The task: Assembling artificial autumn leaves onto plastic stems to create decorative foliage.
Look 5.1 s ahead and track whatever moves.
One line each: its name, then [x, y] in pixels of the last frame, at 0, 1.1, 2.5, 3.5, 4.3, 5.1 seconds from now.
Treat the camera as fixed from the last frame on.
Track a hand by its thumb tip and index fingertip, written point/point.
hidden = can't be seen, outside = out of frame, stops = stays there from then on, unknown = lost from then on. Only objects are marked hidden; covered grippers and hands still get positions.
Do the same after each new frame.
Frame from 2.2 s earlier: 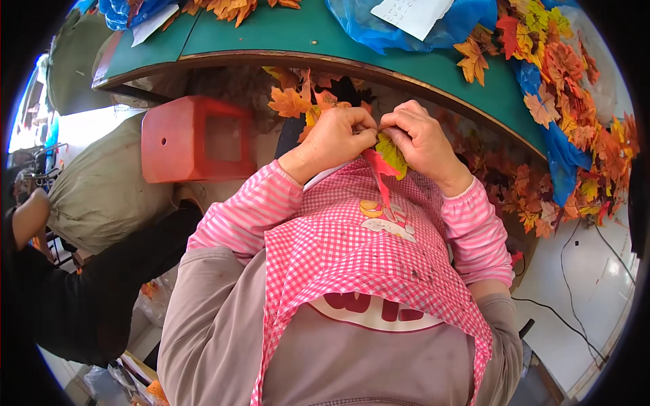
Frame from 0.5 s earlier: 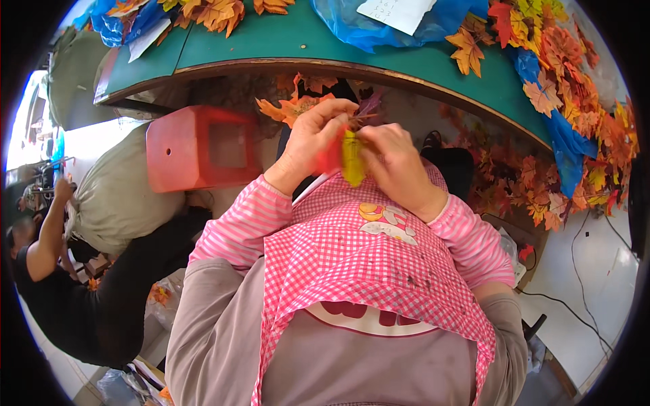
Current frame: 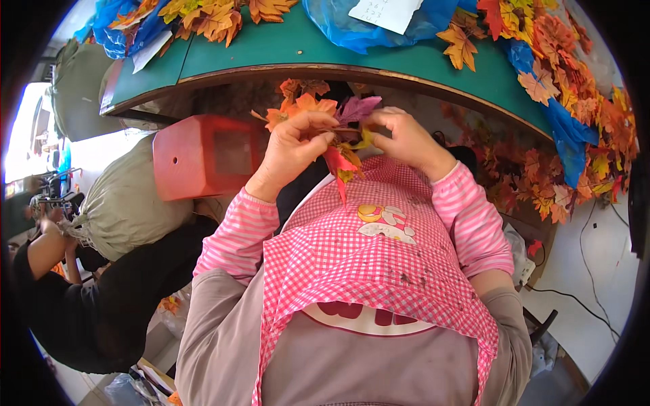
artificial autumn leaf branch: [323, 124] [307, 122] [305, 143] stops
left hand: [329, 136]/[334, 122] [342, 122]/[353, 109] [352, 110]/[354, 109] [347, 116]/[350, 115] [351, 116]/[352, 116] [360, 116]/[359, 114]
right hand: [372, 135]/[365, 122] [385, 110]/[378, 107] [412, 105]/[412, 99] [510, 39]/[503, 36] [556, 60]/[559, 65] [572, 57]/[572, 60]

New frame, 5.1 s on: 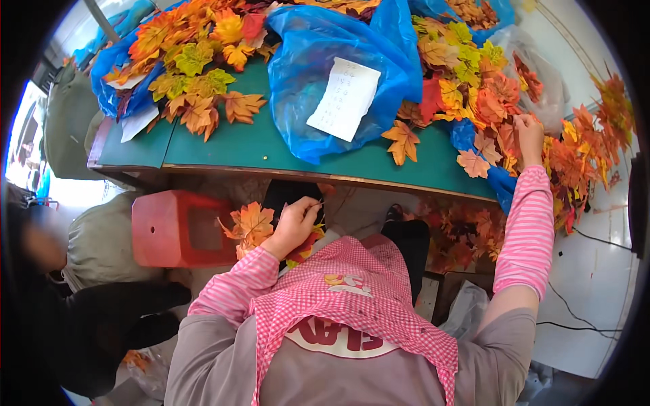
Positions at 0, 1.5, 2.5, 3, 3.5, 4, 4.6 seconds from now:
orange artificial maple leaf: hidden [352, 222] [348, 216] [342, 222] [343, 230] [340, 241] [336, 229]
left hand: [317, 207]/[317, 205] [328, 202]/[330, 197] [329, 200]/[329, 194] [326, 205]/[326, 202] [325, 208]/[325, 205] [326, 218]/[325, 215] [319, 197]/[323, 192]
right hand: [518, 113]/[519, 115] [356, 197]/[354, 186] [352, 192]/[347, 188] [344, 205]/[341, 200] [341, 207]/[340, 201] [336, 216]/[336, 210] [336, 216]/[339, 202]

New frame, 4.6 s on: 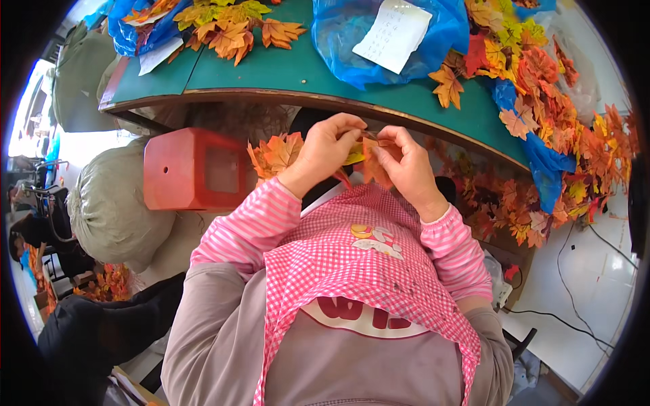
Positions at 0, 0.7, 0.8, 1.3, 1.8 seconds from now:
artificial autumn leaf branch: [303, 160] [305, 162] [306, 162] [316, 153] [317, 154]
orange artificial maple leaf: [375, 165] [380, 169] [375, 175] [359, 153] [385, 160]
left hand: [358, 130]/[362, 126] [352, 150]/[359, 129] [350, 148]/[358, 126] [332, 126]/[334, 96] [256, 118]/[257, 106]
right hand: [376, 151]/[380, 136] [379, 152]/[379, 149] [377, 153]/[376, 150] [387, 135]/[379, 137] [406, 139]/[401, 139]

